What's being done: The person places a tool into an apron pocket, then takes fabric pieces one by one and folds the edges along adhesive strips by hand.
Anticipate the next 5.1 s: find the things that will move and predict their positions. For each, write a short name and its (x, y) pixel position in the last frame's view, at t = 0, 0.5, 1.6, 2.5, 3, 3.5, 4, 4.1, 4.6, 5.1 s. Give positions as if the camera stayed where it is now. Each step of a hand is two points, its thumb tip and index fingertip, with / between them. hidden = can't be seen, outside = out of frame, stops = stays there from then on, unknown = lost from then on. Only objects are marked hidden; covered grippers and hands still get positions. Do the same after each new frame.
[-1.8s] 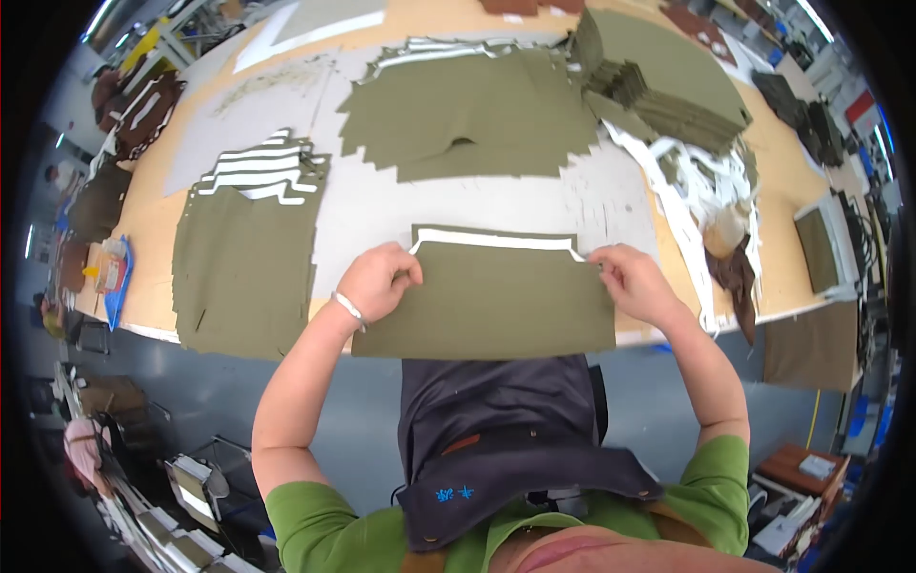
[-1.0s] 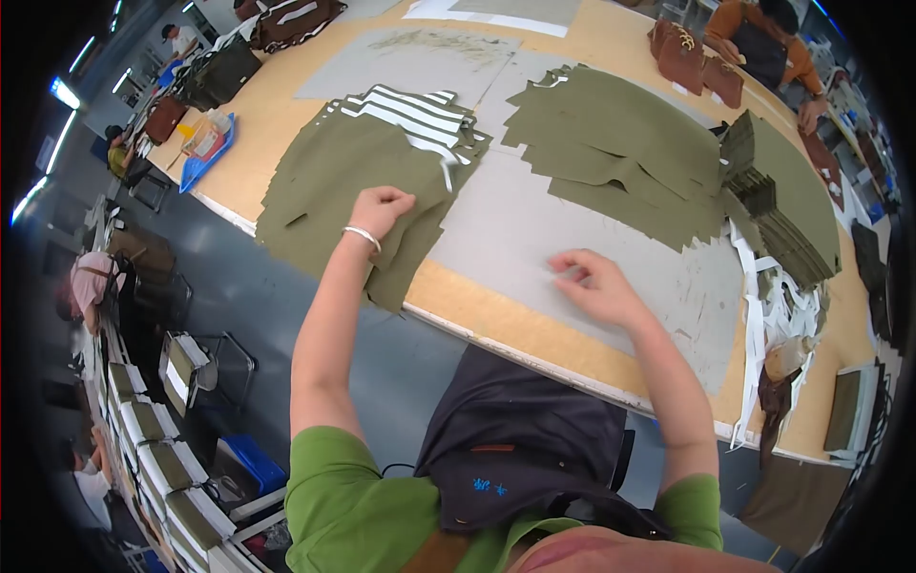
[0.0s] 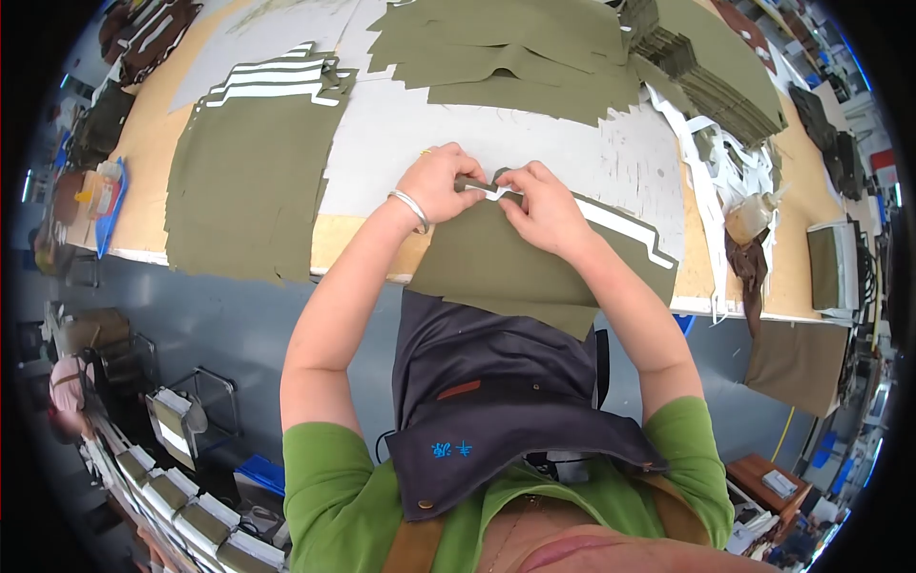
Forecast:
olive fabric panel with white strip: (532, 258) (523, 257) (538, 255) (561, 250) (555, 254) (547, 252) (549, 256) (555, 258) (566, 259) (537, 256)
left hand: (475, 197)/(478, 182) (458, 189)/(475, 189) (470, 213)/(498, 188) (474, 203)/(507, 171) (497, 182)/(506, 165) (503, 190)/(502, 173) (493, 195)/(511, 176) (496, 198)/(517, 177) (490, 206)/(514, 182) (584, 254)/(604, 242)
right hand: (506, 203)/(501, 187) (508, 204)/(500, 195) (527, 200)/(519, 189) (529, 200)/(522, 189) (537, 191)/(538, 173) (536, 189)/(531, 181) (533, 187)/(528, 178) (555, 199)/(549, 188) (621, 231)/(615, 217) (618, 255)/(634, 239)

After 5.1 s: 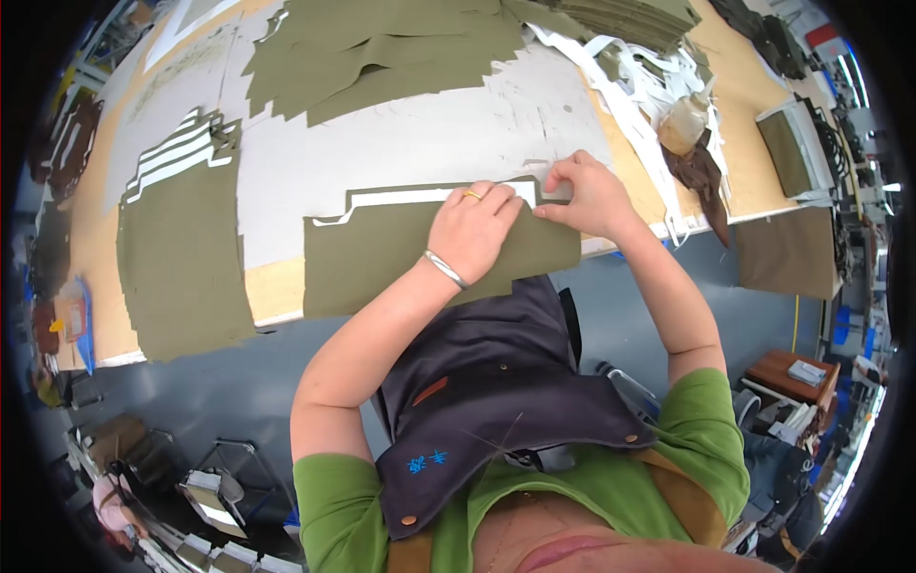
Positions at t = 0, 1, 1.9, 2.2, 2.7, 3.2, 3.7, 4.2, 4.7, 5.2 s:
left hand: (500, 222)/(519, 202) (500, 208)/(524, 189) (502, 183)/(509, 170) (498, 212)/(511, 195) (500, 210)/(511, 193) (494, 213)/(507, 195) (495, 193)/(505, 179) (486, 186)/(494, 177) (449, 197)/(469, 178) (468, 205)/(482, 179)
right hand: (542, 210)/(555, 187) (552, 199)/(546, 194) (535, 203)/(533, 195) (536, 216)/(530, 199) (532, 219)/(526, 186) (529, 214)/(523, 173) (534, 194)/(524, 167) (529, 190)/(524, 182) (516, 187)/(492, 169) (525, 194)/(509, 178)

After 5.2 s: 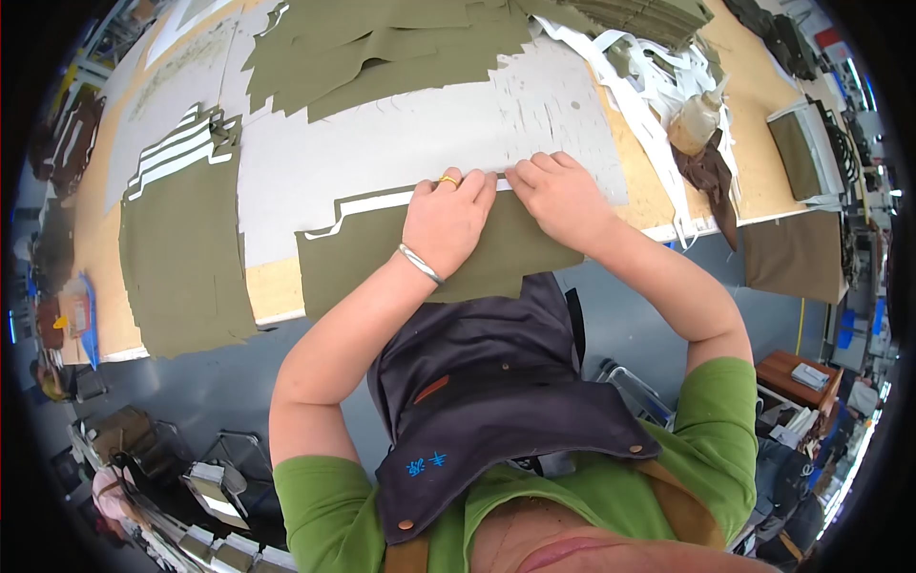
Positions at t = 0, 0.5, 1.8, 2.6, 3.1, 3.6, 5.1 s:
olive fabric panel with white strip: (441, 246) (442, 245) (403, 47) stops
olive fabric panel with white strip: (183, 255) (183, 255) (363, 226) (435, 234) (432, 236) (434, 234) (452, 234)
left hand: (471, 205)/(487, 177) (336, 263)/(345, 256) (326, 253)/(312, 214) (354, 182)/(364, 179) (357, 205)/(371, 179) (357, 211)/(378, 178) (379, 187)/(391, 149)
right hand: (530, 194)/(514, 177) (550, 211)/(533, 191) (452, 187)/(439, 158) (397, 181)/(388, 176) (403, 165)/(400, 155) (409, 151)/(404, 142) unknown

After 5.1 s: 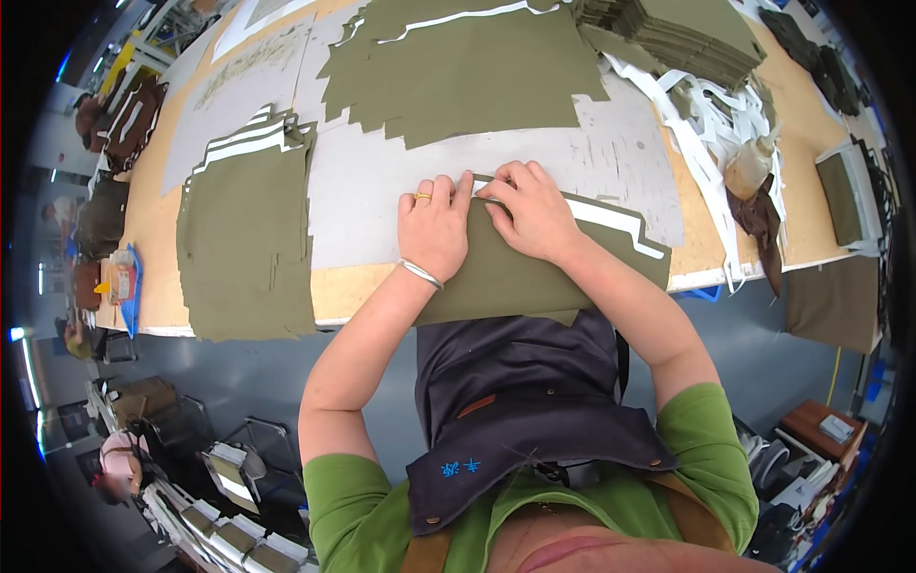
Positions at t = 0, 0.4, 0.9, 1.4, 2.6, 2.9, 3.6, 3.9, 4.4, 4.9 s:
olive fabric panel with white strip: (518, 261) (512, 264) (509, 259) (506, 263) (493, 261) (490, 265) stops
left hand: (453, 209)/(467, 174) (458, 193)/(468, 179) (467, 189)/(468, 173) (461, 191)/(466, 181) (468, 235)/(484, 206) (544, 244)/(566, 228) (545, 201)/(548, 185) (548, 235)/(559, 217) stops

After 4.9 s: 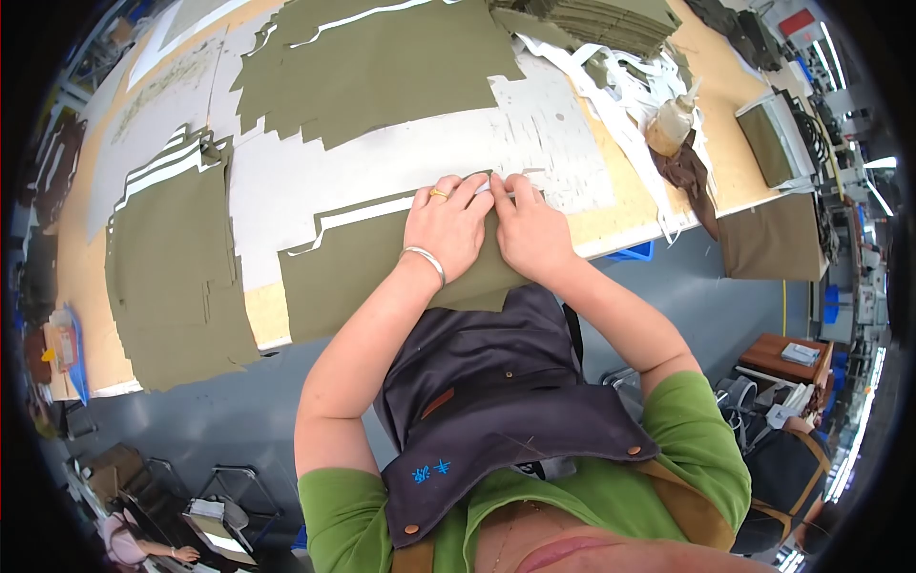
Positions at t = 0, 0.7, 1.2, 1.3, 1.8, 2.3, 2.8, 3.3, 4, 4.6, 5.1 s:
left hand: (475, 216)/(485, 194) (475, 217)/(484, 194) (474, 217)/(485, 194) (474, 212)/(484, 191) (460, 193)/(472, 182) (455, 198)/(474, 182) (423, 213)/(438, 192) (444, 225)/(461, 198) (441, 226)/(463, 196) (453, 213)/(462, 181) (374, 239)/(383, 224)
right hand: (504, 218)/(497, 179) (500, 208)/(499, 174) (498, 211)/(494, 175) (500, 205)/(491, 177) (502, 191)/(493, 174) (503, 193)/(494, 182) (508, 191)/(490, 180) (492, 180)/(486, 169) (469, 181)/(466, 169) (496, 183)/(483, 182) (527, 192)/(505, 180)

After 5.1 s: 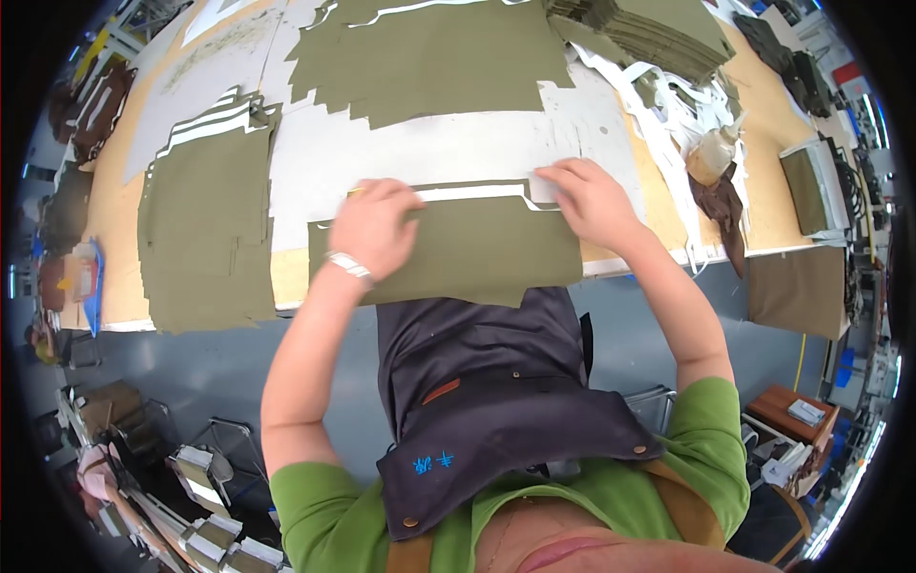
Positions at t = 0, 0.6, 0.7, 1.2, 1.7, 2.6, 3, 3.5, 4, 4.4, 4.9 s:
olive fabric panel with white strip: (447, 244) (456, 58) stops
olive fabric panel with white strip: (206, 229) (206, 229) (206, 229) (219, 230) (417, 223) (482, 247) (484, 247) (488, 247) stops
left hand: (405, 221)/(415, 208) (337, 88)/(345, 68) (329, 133)/(335, 110) (260, 221)/(258, 221) (367, 248)/(357, 212) (408, 185)/(424, 183) (411, 208)/(428, 188) (409, 216)/(433, 185) (415, 207)/(438, 178) (420, 200)/(444, 171) (420, 200)/(447, 163)
right hand: (561, 198)/(541, 184) (534, 34)/(528, 11) (501, 61)/(496, 36) (349, 185)/(351, 159) (510, 208)/(502, 177) (454, 191)/(443, 185) (456, 175)/(452, 162) (466, 179)/(457, 161) (472, 183)/(460, 175) stops

